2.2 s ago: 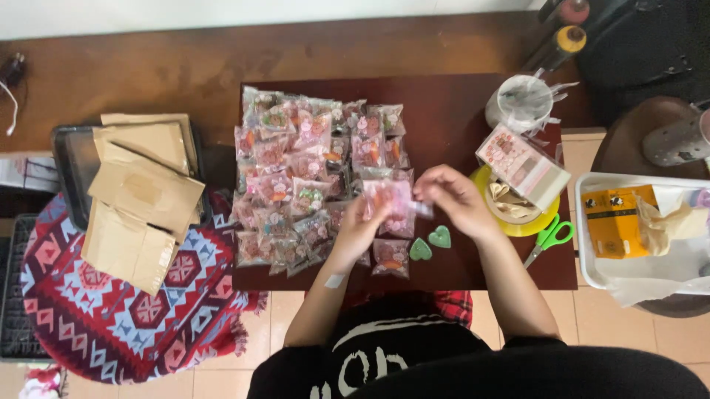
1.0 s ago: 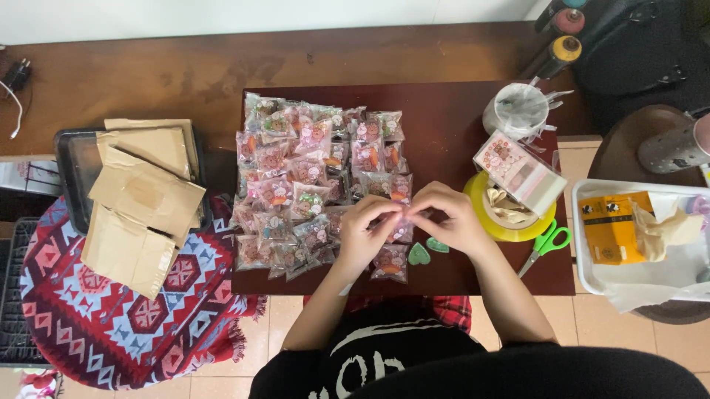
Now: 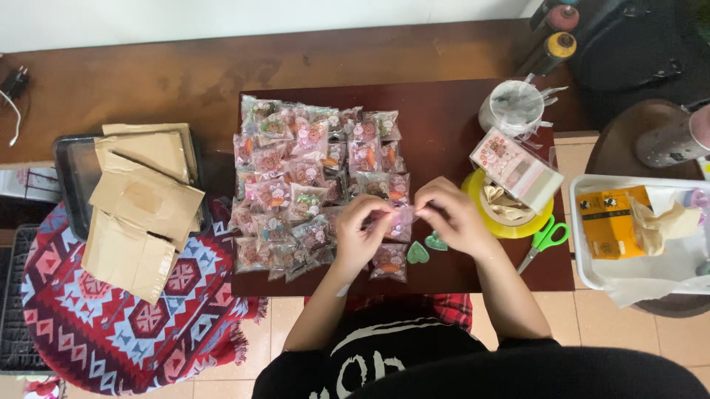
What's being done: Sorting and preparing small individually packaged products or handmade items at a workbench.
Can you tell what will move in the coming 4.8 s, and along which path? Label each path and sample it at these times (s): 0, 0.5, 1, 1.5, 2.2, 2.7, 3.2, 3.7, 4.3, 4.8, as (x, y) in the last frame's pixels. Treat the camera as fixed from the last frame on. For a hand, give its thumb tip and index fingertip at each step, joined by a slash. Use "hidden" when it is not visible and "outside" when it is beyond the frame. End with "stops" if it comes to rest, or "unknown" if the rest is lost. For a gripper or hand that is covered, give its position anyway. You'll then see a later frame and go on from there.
filled pink printed pouch: (399, 221) (391, 213) (391, 214) (389, 213) (393, 198) (394, 189) (387, 190) (385, 185) (397, 208) (379, 225)
thin adhesive backing strip: (412, 209) (506, 197) (520, 104) hidden hidden hidden hidden hidden hidden hidden
left hand: (392, 212)/(390, 209) (380, 204)/(374, 203) (382, 205)/(376, 204) (377, 203)/(369, 200) (375, 198)/(368, 183) (375, 193)/(373, 195) (376, 198)/(374, 193) (376, 195)/(371, 175) (374, 208)/(370, 190) (359, 201)/(368, 189)
right hand: (417, 214)/(420, 209) (516, 196)/(518, 194) (529, 102)/(537, 102) (504, 109)/(514, 104) (412, 188)/(412, 184) (409, 182)/(409, 177) (402, 191)/(407, 178) (401, 199)/(396, 177) (416, 195)/(409, 191) (385, 222)/(389, 211)

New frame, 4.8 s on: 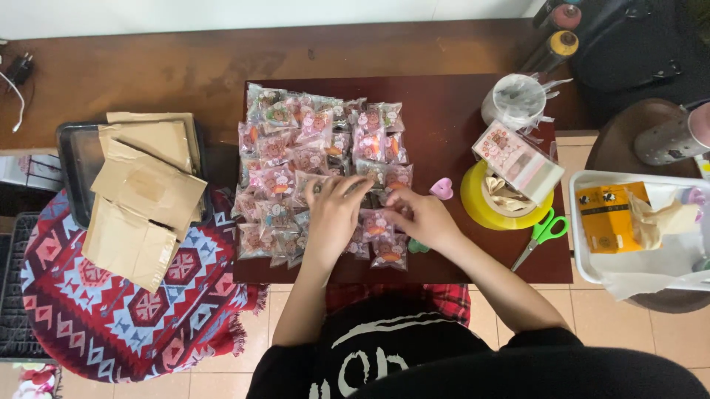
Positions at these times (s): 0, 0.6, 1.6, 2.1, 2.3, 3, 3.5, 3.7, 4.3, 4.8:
filled pink printed pouch: (379, 223) (395, 212) stops
pack of printed cellophane bags: (518, 161) (517, 157) (526, 156) (521, 155) (520, 154) (516, 150) stops
left hand: (361, 197)/(370, 185) (399, 236)/(391, 209) (498, 172)/(505, 148) (482, 143)/(473, 137) (478, 137)/(475, 134) (477, 133)/(470, 130) (471, 134)/(467, 128) (467, 131)/(464, 127) (463, 121)/(459, 121) (475, 124)/(468, 123)
right hand: (386, 219)/(390, 208) (520, 174)/(537, 166) (548, 174)/(562, 157) (549, 174)/(563, 157) (549, 175)/(565, 157) (485, 156)/(505, 122) (478, 162)/(505, 122) (480, 162)/(504, 123) (482, 160)/(505, 124) (481, 157)/(510, 123)

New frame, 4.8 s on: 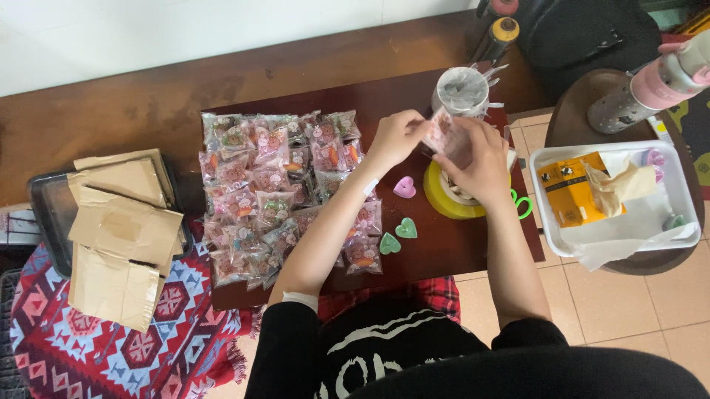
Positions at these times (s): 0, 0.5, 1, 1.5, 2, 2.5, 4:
pack of printed cellophane bags: (464, 145) (471, 151) (479, 169) stops
empty printed cellophane bag: (439, 130) (441, 135) (402, 131) (354, 179) (351, 172) (328, 169) (331, 175)
pink heart-shaped candle: (404, 188) (404, 188) (404, 188) (404, 188) (404, 188) (401, 198) (366, 182)
left hand: (429, 125)/(424, 124) (427, 128)/(423, 127) (371, 133)/(370, 128) (364, 205)/(357, 164) (342, 181)/(336, 176) (327, 178)/(319, 159) (332, 181)/(331, 165)
right hand: (437, 158)/(457, 121) (450, 137)/(455, 118) (426, 149)/(433, 117) (376, 187)/(374, 160) (385, 188)/(380, 166) (402, 209)/(395, 182) (378, 195)/(379, 166)

